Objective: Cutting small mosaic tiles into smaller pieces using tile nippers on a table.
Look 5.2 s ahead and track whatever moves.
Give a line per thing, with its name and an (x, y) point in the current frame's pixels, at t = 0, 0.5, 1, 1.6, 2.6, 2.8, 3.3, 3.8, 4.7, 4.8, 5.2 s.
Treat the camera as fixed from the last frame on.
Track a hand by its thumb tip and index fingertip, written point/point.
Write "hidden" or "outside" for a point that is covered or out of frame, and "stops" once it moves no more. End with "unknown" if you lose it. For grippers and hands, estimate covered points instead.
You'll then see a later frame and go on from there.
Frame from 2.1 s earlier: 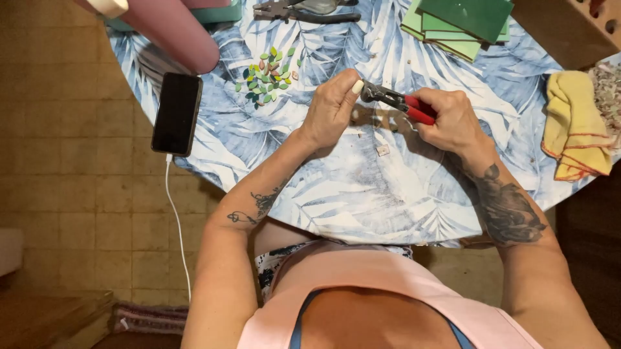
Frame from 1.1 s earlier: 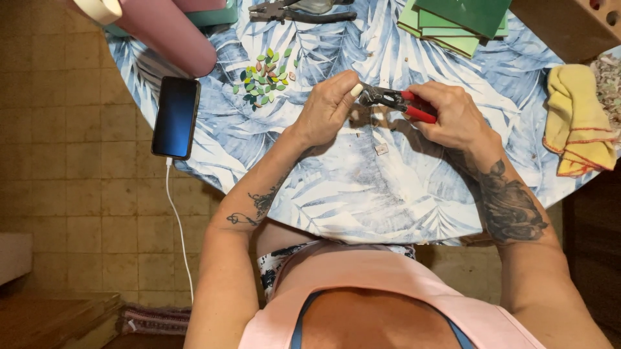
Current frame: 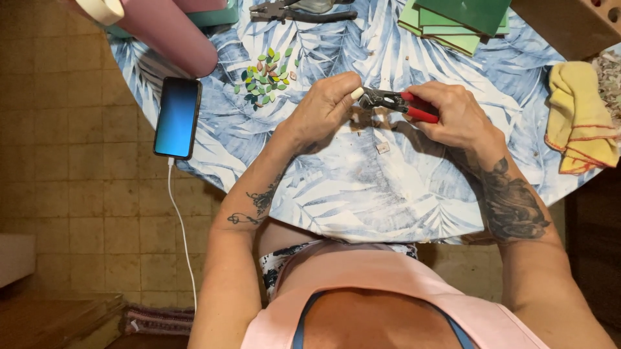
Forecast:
red-handled tile nippers: (397, 102) (396, 98) (392, 96) (394, 96) (433, 48) (434, 44) (436, 43) (437, 42) (436, 61) (435, 55) (418, 64)
leaf-shaped dark green tile piece: hidden hidden hidden hidden hidden (340, 67) (338, 69) (343, 74) (289, 98) (283, 100) (283, 100)
small dark green tile with pale back: (382, 147) (382, 147) (382, 147) (382, 147) (382, 147) (382, 147) (382, 147) (382, 147) (382, 147) (382, 147) (376, 126)
left hand: (355, 90)/(354, 103) (351, 86)/(352, 97) (350, 81)/(351, 93) (352, 82)/(350, 95) (340, 69)/(343, 55) (335, 68)/(342, 63) (336, 82)/(341, 58) (346, 79)/(348, 69) (310, 104)/(313, 93) (356, 131)/(353, 128) (397, 149)/(385, 136)
right hand: (414, 122)/(406, 93) (409, 117)/(405, 94) (409, 123)/(403, 89) (408, 119)/(404, 90) (418, 82)/(411, 76) (417, 81)/(411, 75) (419, 82)/(412, 75) (419, 80)/(414, 75) (422, 81)/(420, 78) (423, 82)/(418, 78) (412, 89)/(417, 90)

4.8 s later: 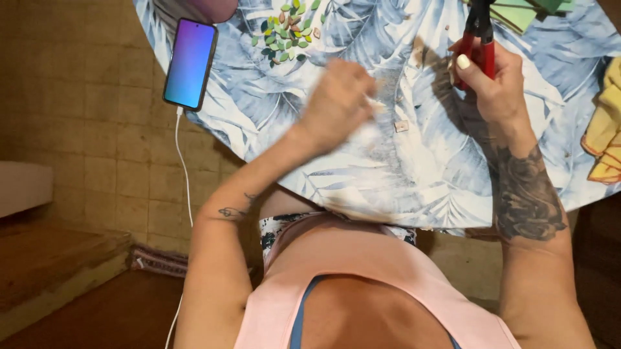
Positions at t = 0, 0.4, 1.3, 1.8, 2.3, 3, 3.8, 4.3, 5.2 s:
red-handled tile nippers: (478, 27) (457, 36) (446, 42) (432, 51) (428, 55) (430, 60) stops
small dark green tile with pale back: (401, 126) (398, 101) (391, 24) (387, 20) (392, 30) (393, 36) (393, 39) stops
left hand: (374, 105)/(372, 101) (415, 130)/(405, 114) (381, 18)/(394, 18) (379, 21)/(382, 31) (385, 27)/(383, 34) (392, 35)/(388, 47) (391, 37)/(387, 55) (391, 46)/(386, 56) (391, 42)/(390, 56)
right hand: (459, 58)/(454, 52) (444, 64)/(450, 67) (452, 64)/(455, 44) (446, 79)/(449, 43) (443, 88)/(448, 46) (443, 90)/(447, 58) (450, 87)/(455, 48) (445, 91)/(450, 53) (448, 90)/(448, 56)

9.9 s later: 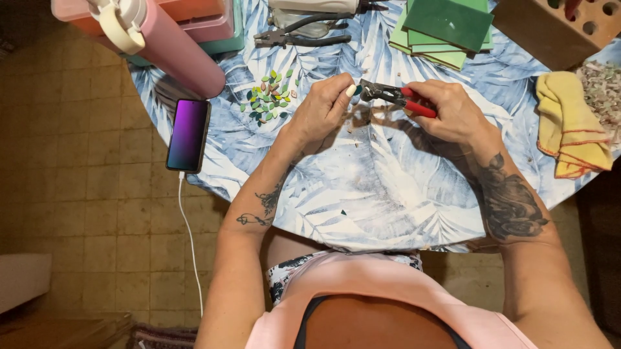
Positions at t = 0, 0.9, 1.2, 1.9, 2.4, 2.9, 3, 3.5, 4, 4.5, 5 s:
red-handled tile nippers: (397, 96) (396, 95) (396, 94) (395, 95) (395, 95) (396, 94) (396, 96) (388, 108) (385, 112) (391, 101) (392, 101)
small dark green tile with pale back: (357, 90) (358, 86) (358, 86) (358, 86) (356, 85) (355, 85) (352, 88) (348, 103) (347, 110) (354, 93) (355, 93)
left hand: (350, 87)/(351, 98) (353, 86)/(355, 97) (352, 85)/(353, 97) (351, 85)/(354, 99) (351, 82)/(352, 98) (349, 83)/(345, 96) (343, 88)/(340, 94) (335, 101)/(331, 102) (340, 106)/(330, 111) (351, 88)/(352, 99) (351, 88)/(351, 99)
right hand: (413, 118)/(406, 89) (411, 116)/(405, 88) (410, 118)/(404, 87) (409, 116)/(402, 91) (410, 113)/(403, 98) (413, 117)/(407, 89) (408, 112)/(404, 93) (412, 125)/(397, 98) (407, 128)/(391, 101) (408, 123)/(399, 95) (408, 120)/(401, 94)

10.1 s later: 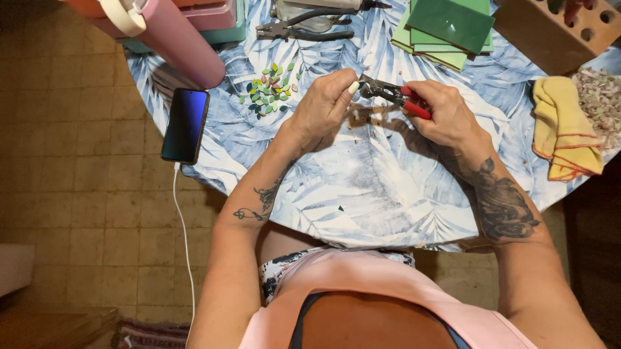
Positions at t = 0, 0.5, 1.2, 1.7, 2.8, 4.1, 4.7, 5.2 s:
red-handled tile nippers: (395, 95) (394, 93) (396, 95) (394, 93) (394, 93) (427, 69) (427, 72) (428, 74)
small dark green tile with pale back: (358, 87) (360, 86) (361, 87) (358, 83) (357, 82) (377, 87) stops
left hand: (353, 83)/(351, 95) (354, 83)/(352, 94) (355, 85)/(351, 98) (350, 80)/(350, 94) (349, 80)/(348, 95) (373, 93)/(383, 102) (378, 112)/(382, 101) (376, 114)/(381, 104)
right hand: (412, 115)/(406, 88) (409, 114)/(406, 88) (411, 114)/(406, 91) (410, 113)/(404, 86) (410, 115)/(403, 87) (414, 100)/(399, 86) (413, 104)/(398, 90) (413, 108)/(396, 93)

